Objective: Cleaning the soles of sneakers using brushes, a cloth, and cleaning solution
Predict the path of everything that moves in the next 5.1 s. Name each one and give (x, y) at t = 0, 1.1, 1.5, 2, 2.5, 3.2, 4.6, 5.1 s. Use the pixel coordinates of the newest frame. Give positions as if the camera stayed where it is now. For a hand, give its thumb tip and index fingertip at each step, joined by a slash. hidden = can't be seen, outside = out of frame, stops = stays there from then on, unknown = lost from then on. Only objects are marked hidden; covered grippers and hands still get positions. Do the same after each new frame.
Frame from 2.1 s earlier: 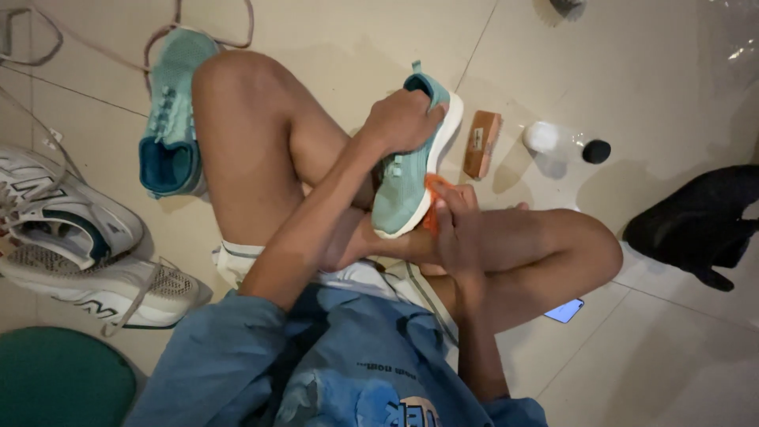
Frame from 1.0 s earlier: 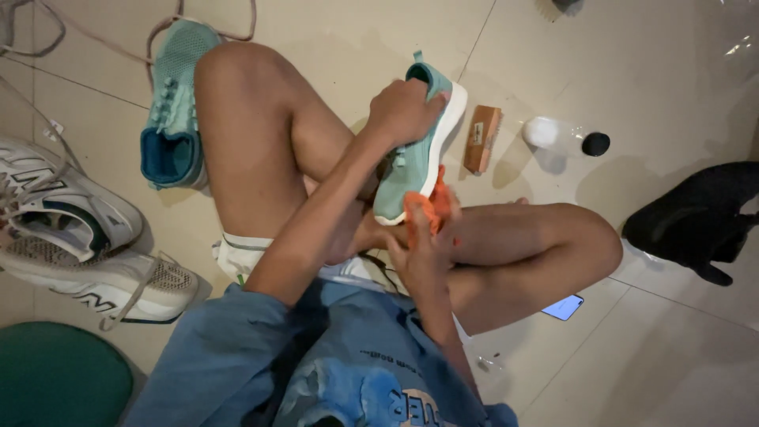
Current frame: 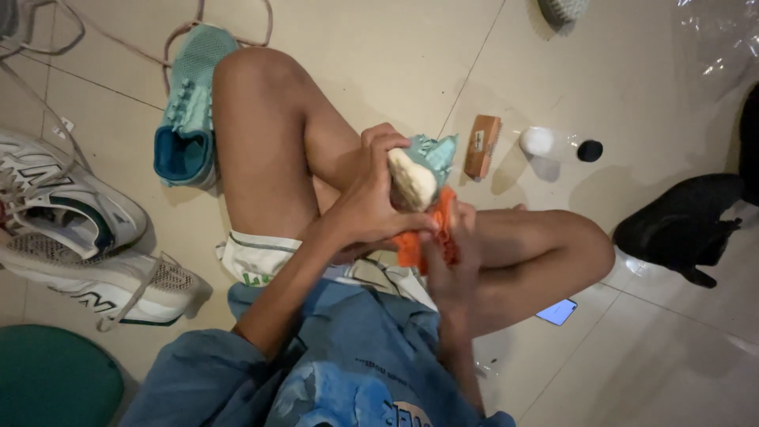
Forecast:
teal sneaker with white sole: (421, 174) (417, 178) (418, 178) (420, 177) (431, 187) (439, 211) (371, 115) (388, 90)
orange cloth: (429, 235) (431, 221) (430, 213) (437, 208) (443, 218) (461, 253) (496, 196) (515, 196)
left hand: (438, 230)/(406, 147) (428, 212)/(403, 159) (433, 220)/(407, 159) (438, 220)/(411, 160) (438, 242)/(424, 175) (448, 259)/(450, 191) (337, 92)/(367, 82) (359, 60)/(384, 66)
right hand: (436, 218)/(453, 195) (408, 212)/(429, 215) (412, 212)/(435, 201) (412, 216)/(436, 203) (415, 230)/(437, 203) (438, 258)/(468, 227) (525, 182)/(528, 174) (469, 150)/(506, 128)

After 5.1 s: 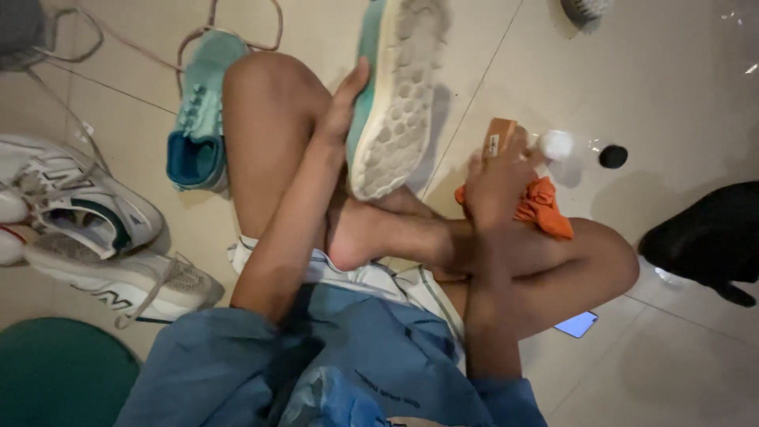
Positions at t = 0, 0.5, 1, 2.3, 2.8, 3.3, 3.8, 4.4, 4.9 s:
teal sneaker with white sole: (397, 95) (437, 98) (449, 107) (441, 104) (436, 105) (442, 101) (441, 103) (444, 101) (446, 99)
wooden shoe brush: (498, 142) (511, 132) (498, 105) (526, 20) (521, 26) (501, 56) (499, 57) (481, 80) (479, 92)
left hand: (367, 65)/(393, 70) (415, 48)/(417, 77) (453, 56)/(433, 51) (445, 42)/(436, 58) (450, 48)/(435, 65) stops
right hand: (483, 154)/(523, 131) (492, 147)/(522, 129) (485, 114)/(508, 94) (485, 44)/(501, 28) (473, 43)/(498, 30) (445, 77)/(476, 54) (441, 69)/(475, 65) (434, 93)/(472, 68) (437, 110)/(466, 93)

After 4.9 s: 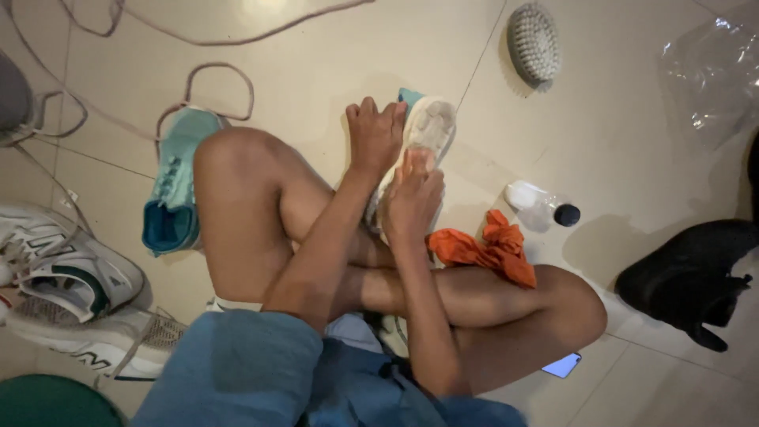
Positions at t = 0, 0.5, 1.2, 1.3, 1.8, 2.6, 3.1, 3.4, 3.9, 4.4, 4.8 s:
teal sneaker with white sole: (410, 152) (409, 158) (410, 160) (408, 159) (410, 156) (411, 166) (404, 158) (411, 154) (415, 164) (422, 171) (420, 168)
wooden shoe brush: (415, 170) (436, 132) (421, 169) (435, 136) (434, 152) (450, 187) (442, 197) (458, 221) (473, 173) (483, 167) (470, 185)
left hand: (408, 109)/(394, 120) (404, 107)/(398, 112) (408, 109)/(396, 117) (410, 110)/(397, 117) (408, 106)/(395, 119) (403, 112)/(393, 113) (409, 217)/(378, 158) (376, 191)/(409, 132) (409, 200)/(417, 145) (414, 212)/(413, 146) (404, 204)/(410, 152)
right hand: (400, 164)/(424, 149) (431, 122)/(444, 109) (408, 159)/(428, 141) (425, 129)/(451, 106) (421, 147)/(443, 133) (450, 178)/(464, 169) (462, 187)/(462, 175) (466, 215)/(480, 196) (454, 177)/(480, 160) (465, 173)/(485, 149) (452, 187)/(471, 179)

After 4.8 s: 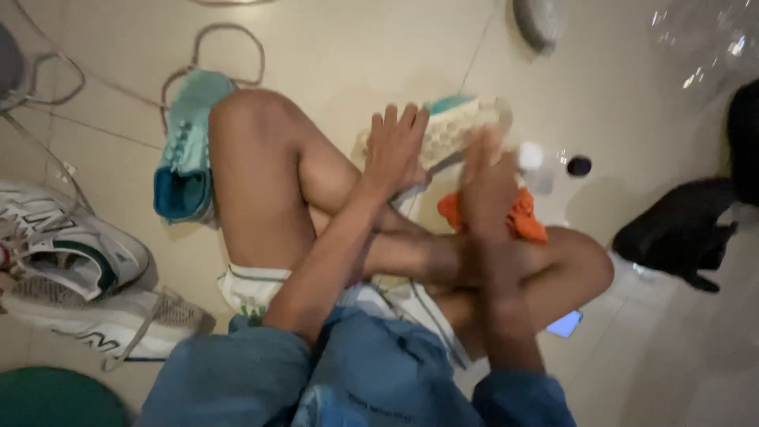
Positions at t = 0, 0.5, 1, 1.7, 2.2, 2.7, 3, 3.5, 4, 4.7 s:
teal sneaker with white sole: (434, 134) (433, 137) (432, 144) (399, 142) (422, 142) (422, 177) (407, 188) (391, 188) (392, 186) (401, 183)
wooden shoe brush: (483, 151) (470, 145) (449, 167) (470, 179) (442, 199) (450, 202) (441, 213) (422, 222) (423, 193) (388, 215)
left hand: (417, 171)/(425, 117) (424, 175)/(426, 120) (409, 168)/(424, 123) (377, 147)/(407, 117) (412, 133)/(390, 85) (416, 164)/(421, 168) (395, 193)/(400, 170) (365, 168)/(354, 164) stops
right hand: (466, 152)/(482, 146) (458, 137)/(488, 133) (435, 173)/(453, 155) (470, 180)/(487, 161) (411, 209)/(450, 178) (421, 200)/(468, 184) (411, 212)/(453, 193) (408, 218)/(437, 195) (412, 200)/(436, 170) (376, 226)/(400, 192)

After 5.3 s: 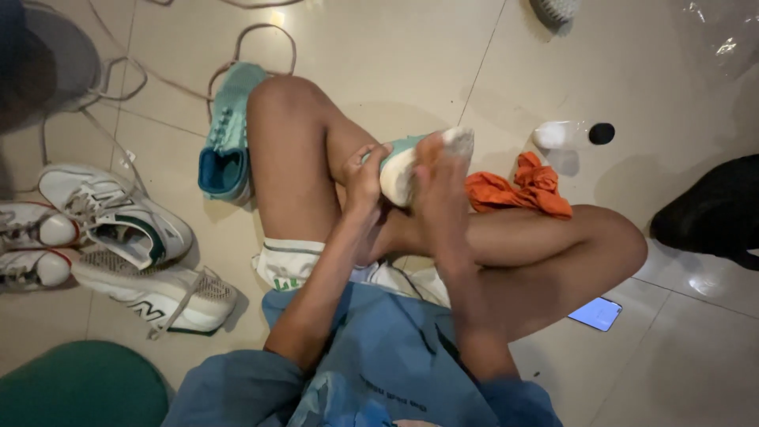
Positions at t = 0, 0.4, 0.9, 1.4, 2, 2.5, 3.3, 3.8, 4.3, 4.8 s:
teal sneaker with white sole: (421, 166) (423, 166) (419, 164) (420, 167) (419, 169) (419, 166) (417, 167) (418, 168) (415, 101) (420, 77)
wooden shoe brush: (428, 158) (419, 169) (437, 171) (429, 170) (452, 177) (437, 180) (452, 149) (450, 150) (485, 173) (481, 153)
left hand: (387, 147)/(383, 146) (384, 150)/(379, 150) (385, 147)/(378, 148) (383, 148)/(378, 150) (382, 145)/(378, 145) (381, 148)/(380, 149) (382, 149)/(379, 150) (379, 151)/(379, 154) (387, 103)/(383, 106) (376, 87)/(370, 89)
right hand: (418, 167)/(439, 148) (399, 184)/(413, 159) (420, 184)/(430, 160) (412, 181)/(432, 158) (436, 179)/(452, 155) (423, 187)/(441, 165) (435, 157)/(457, 131) (438, 153)/(462, 127) (505, 164)/(485, 152) (465, 156)/(493, 142)

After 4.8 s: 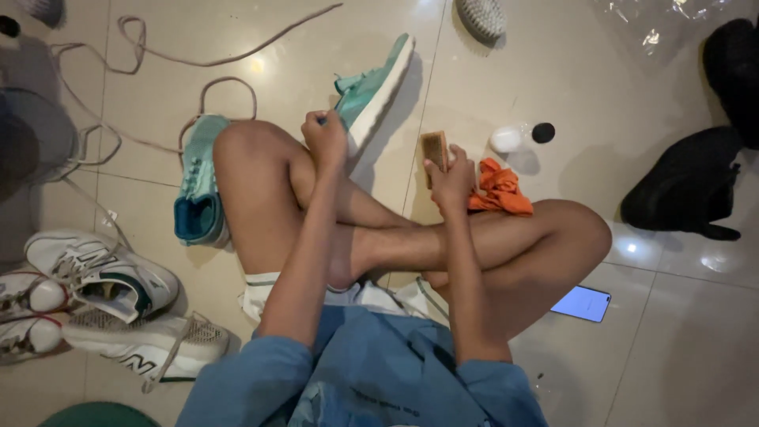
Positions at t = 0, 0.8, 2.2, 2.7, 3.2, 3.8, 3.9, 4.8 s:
clear bottle with black cap: (522, 136) (483, 141) (467, 137) (465, 132) (442, 169) (453, 175) (483, 162) (471, 146)
right hand: (426, 164)/(450, 148) (471, 143)/(506, 121) (457, 150)/(484, 124) (464, 157)/(483, 134) (456, 173)/(464, 156) (463, 167)/(469, 156) (472, 162)/(480, 150) (486, 153)/(493, 140)

